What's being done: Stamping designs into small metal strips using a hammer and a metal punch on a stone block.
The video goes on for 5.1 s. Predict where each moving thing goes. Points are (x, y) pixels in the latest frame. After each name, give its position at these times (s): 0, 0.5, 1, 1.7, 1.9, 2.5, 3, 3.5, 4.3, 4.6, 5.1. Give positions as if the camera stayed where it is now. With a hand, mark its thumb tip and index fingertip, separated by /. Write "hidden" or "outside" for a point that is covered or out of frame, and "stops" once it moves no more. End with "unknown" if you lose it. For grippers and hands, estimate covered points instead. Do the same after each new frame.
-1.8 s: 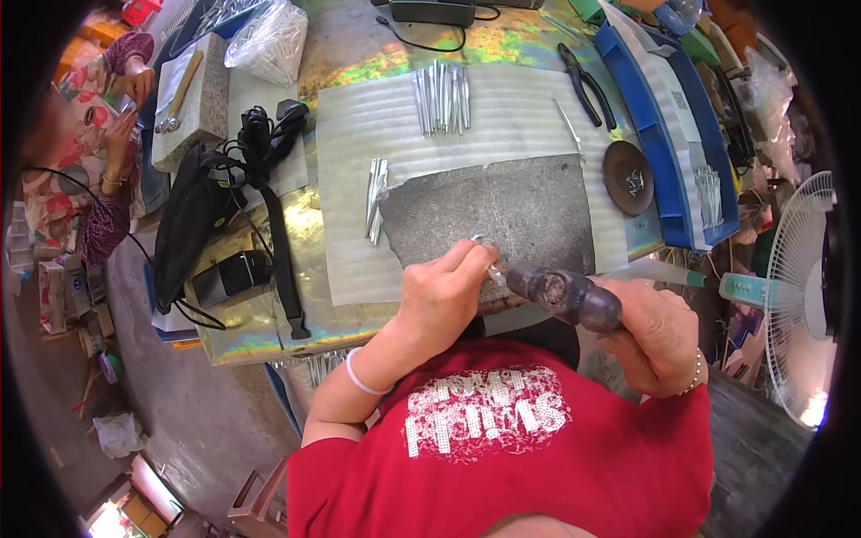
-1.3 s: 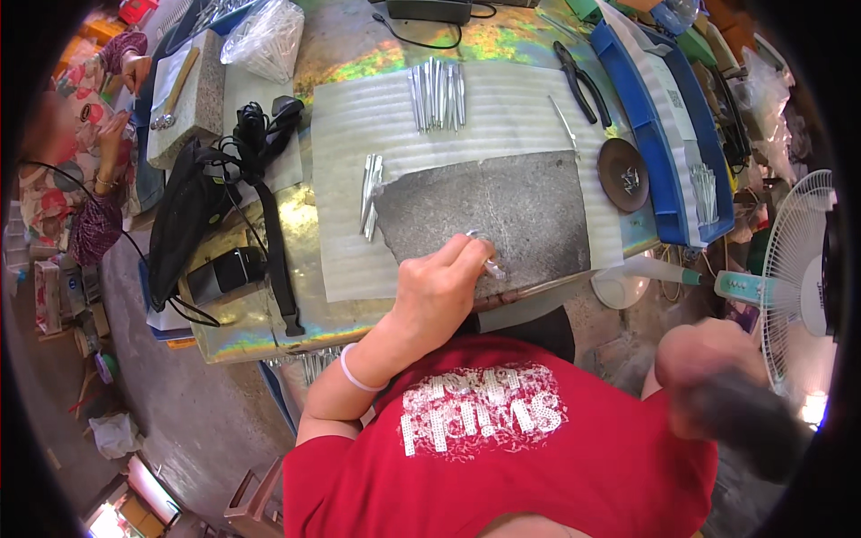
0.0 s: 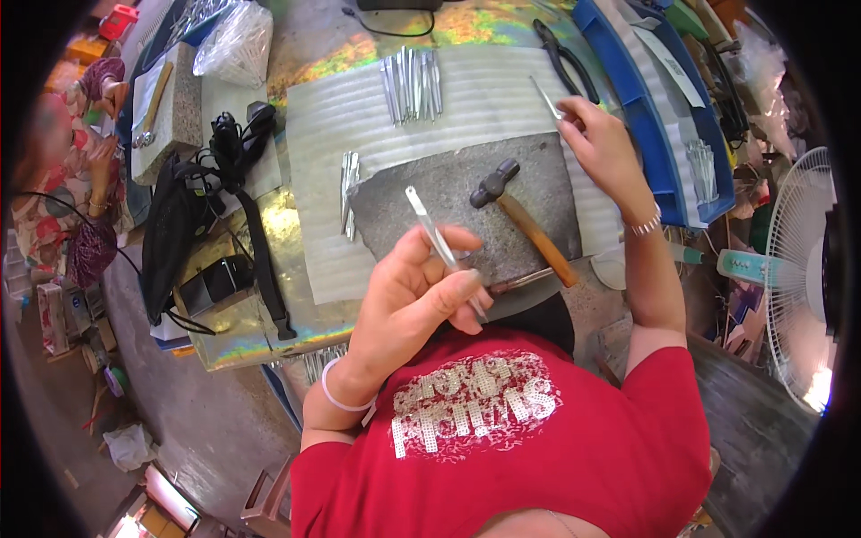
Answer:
slim silver metal handle: (444, 252) (458, 283) (467, 281) (485, 278) (489, 280) (482, 298) (475, 301) (484, 303) (499, 321) (497, 321) (413, 273)
slim silver metal handle with pointed tip: (548, 100) (548, 100) (552, 123) (476, 273) (481, 277) (470, 287) (452, 303) (465, 303) (505, 322) (503, 323) (592, 152)
left hand: (467, 274)/(471, 247) (466, 284)/(477, 263) (475, 283)/(479, 245) (478, 298)/(481, 277) (482, 303)/(481, 284) (481, 307)/(479, 301) (491, 281)/(482, 287) (513, 284)/(492, 291) (527, 296)/(502, 309) (519, 301)/(501, 308) (435, 287)/(417, 253)
right hand: (563, 124)/(563, 108) (558, 102)/(558, 94) (545, 101)/(546, 96) (487, 284)/(489, 268) (484, 291)/(492, 275) (485, 266)/(496, 270) (475, 229)/(486, 245) (502, 228)/(506, 245) (515, 243)/(517, 259) (512, 246)/(514, 264) (581, 102)/(582, 116)

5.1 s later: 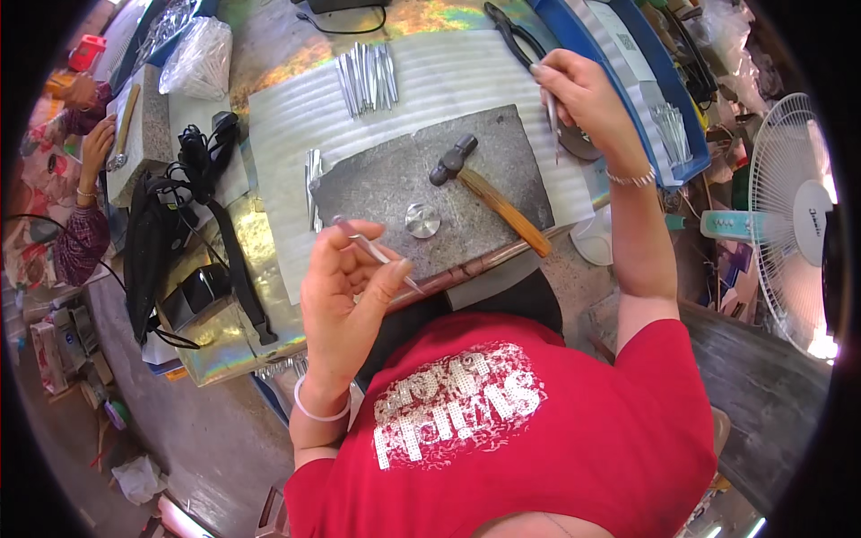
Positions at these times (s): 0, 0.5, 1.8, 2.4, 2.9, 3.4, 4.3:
ball-peen hammer with wooden handle: (486, 192) (486, 192) (495, 208) (452, 259) (528, 253) (755, 368) (465, 172)
slim silver metal handle: (378, 254) (365, 235) (374, 231) (413, 238) (443, 244) (440, 244) (398, 241)
slim silver metal handle with pointed tip: (552, 118) (516, 96) stops
left hand: (402, 265)/(380, 234) (390, 247)/(377, 237) (403, 228)/(398, 221) (450, 272)/(450, 236) (424, 244)/(434, 229) (422, 241)/(430, 230) (400, 237)/(410, 231)
right hand: (535, 71)/(538, 86) (512, 112)/(516, 96) (508, 235)/(503, 202) (454, 265)/(440, 245) (551, 290)/(523, 227) (641, 329)/(631, 300) (449, 257)/(442, 221)

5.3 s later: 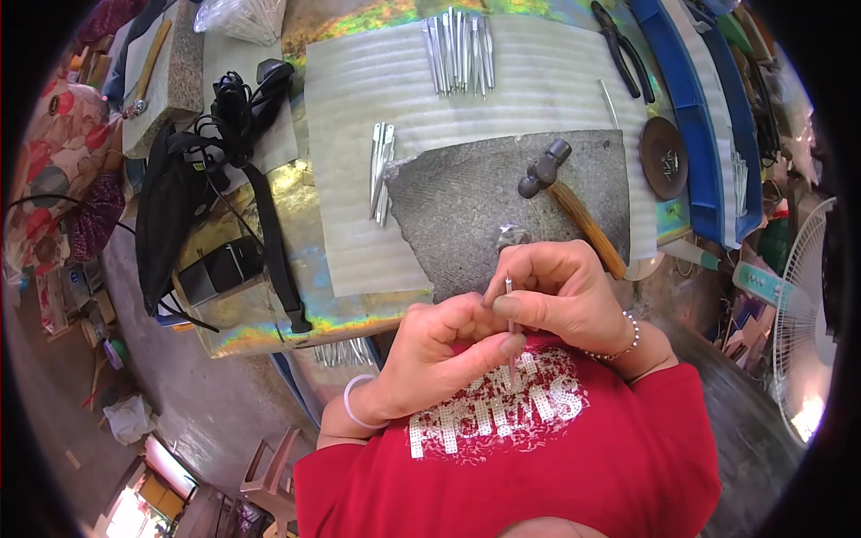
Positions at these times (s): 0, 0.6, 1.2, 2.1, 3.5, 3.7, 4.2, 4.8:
ball-peen hammer with wooden handle: (570, 203) (570, 203) (570, 203) (570, 203) (706, 173) (688, 158) (681, 139) (669, 121)
slim silver metal handle: (511, 330) (504, 330) (530, 9) hidden hidden hidden hidden hidden
left hand: (510, 339)/(502, 335) (504, 335)/(511, 322) (362, 273)/(338, 235) (355, 182)/(352, 159) (441, 266)/(450, 248) stops
right hand: (501, 304)/(496, 304) (490, 295)/(483, 295) (557, 30)/(570, 31) (606, 215)/(611, 182) (687, 185)/(684, 180) (676, 172)/(676, 166) (673, 155)/(673, 153) (664, 143)/(666, 145)

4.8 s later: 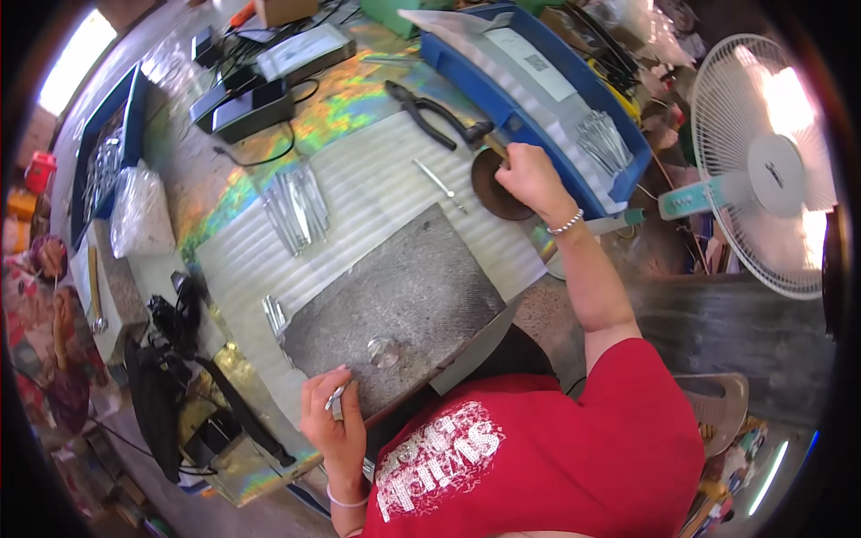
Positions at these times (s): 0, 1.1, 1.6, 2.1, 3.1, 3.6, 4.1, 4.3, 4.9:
ball-peen hammer with wooden handle: (496, 145) (426, 306) (411, 345) (419, 347) (411, 332) (429, 323) stops
slim silver metal handle: (335, 399) (333, 405) (344, 387) (354, 384) (323, 397) (330, 381) (345, 378) stops
left hand: (351, 385)/(344, 376) (362, 412)/(366, 399) (349, 392)/(359, 379) (345, 385)/(359, 372) (330, 398)/(337, 389) (367, 371)/(364, 366) (373, 363)/(376, 360) stops
right hand: (506, 166)/(511, 165) (414, 363)/(412, 350) (394, 394)/(396, 389) (388, 384)/(385, 372) (402, 374)/(382, 327) (420, 349)/(412, 325) stops

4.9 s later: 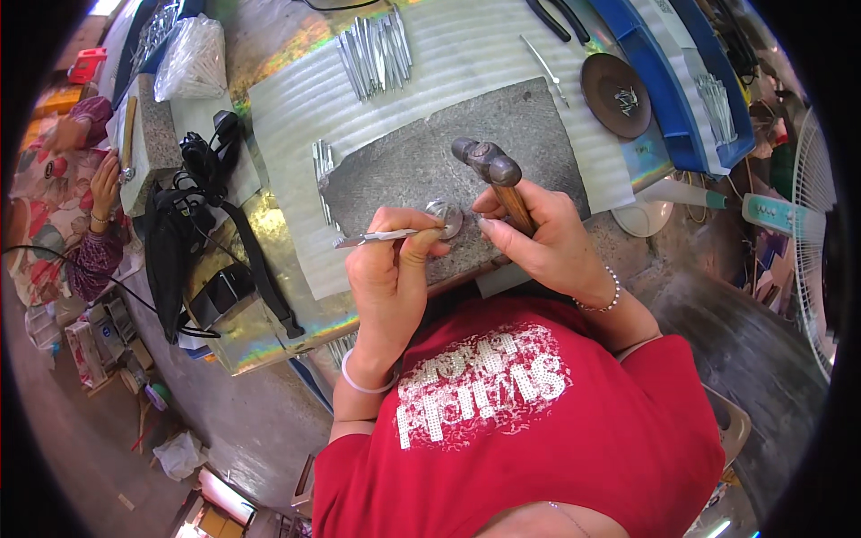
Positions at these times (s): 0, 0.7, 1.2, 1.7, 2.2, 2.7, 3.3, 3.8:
ball-peen hammer with wooden handle: (509, 196) (480, 302) (549, 291) (550, 297) (463, 298) (551, 262) (663, 381) (546, 307)
slim silver metal handle: (390, 235) (466, 251) (464, 242) stops
left hand: (429, 230)/(432, 226) (481, 262)/(465, 236) (446, 239)/(455, 234) (448, 235)/(455, 230) (474, 262)/(461, 245) (446, 241)/(458, 229) (447, 238)/(457, 233) (460, 242)/(457, 239)
right hand: (489, 226)/(486, 205) (484, 297)/(465, 282) (573, 321)/(539, 265) (557, 319)/(524, 270) (479, 297)/(465, 284) (563, 294)/(540, 237) (622, 358)/(610, 315) (592, 332)/(564, 288)

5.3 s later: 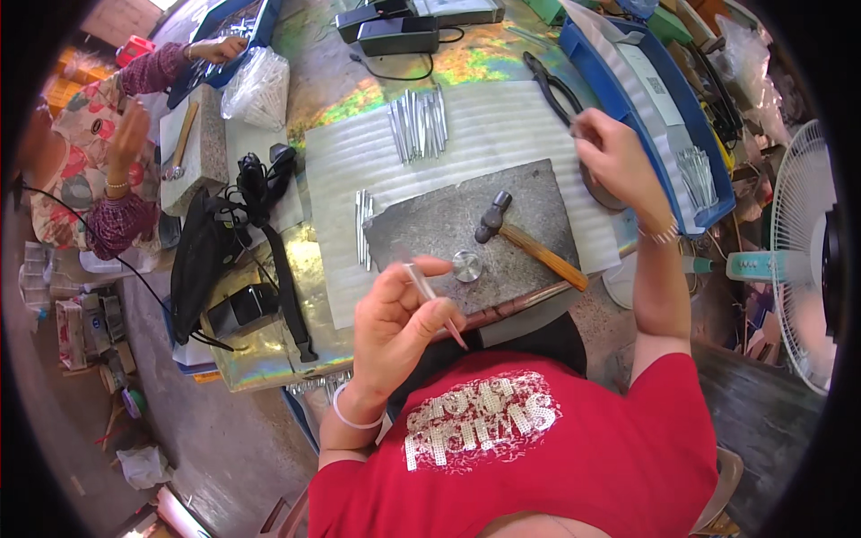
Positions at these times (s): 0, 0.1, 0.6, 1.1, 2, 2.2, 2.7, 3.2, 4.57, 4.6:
slim silver metal handle with pointed tip: (583, 155) (590, 192) (485, 304) (481, 298) (465, 318) (465, 320) (557, 166) (537, 139) stops
slim silver metal handle: (435, 304) (443, 299) (466, 306) (482, 303) (463, 321) (463, 323) (405, 290) (408, 288) (428, 267) (427, 267)
left hand: (443, 302)/(446, 272) (447, 302)/(461, 285) (466, 317)/(464, 300) (477, 326)/(471, 312) (475, 298)/(463, 301) (475, 296)/(465, 299) (429, 306)/(407, 281) (429, 295)/(423, 290) (452, 269)/(454, 268) (453, 269)/(455, 269)
right hand: (580, 142)/(581, 133) (587, 193)/(587, 193) (487, 310)/(479, 301) (477, 312)/(475, 296) (462, 255)/(474, 267) (466, 255)/(479, 270) (555, 110)/(559, 129) (543, 168)/(546, 157) (540, 278)/(531, 247) (540, 278)/(531, 247)

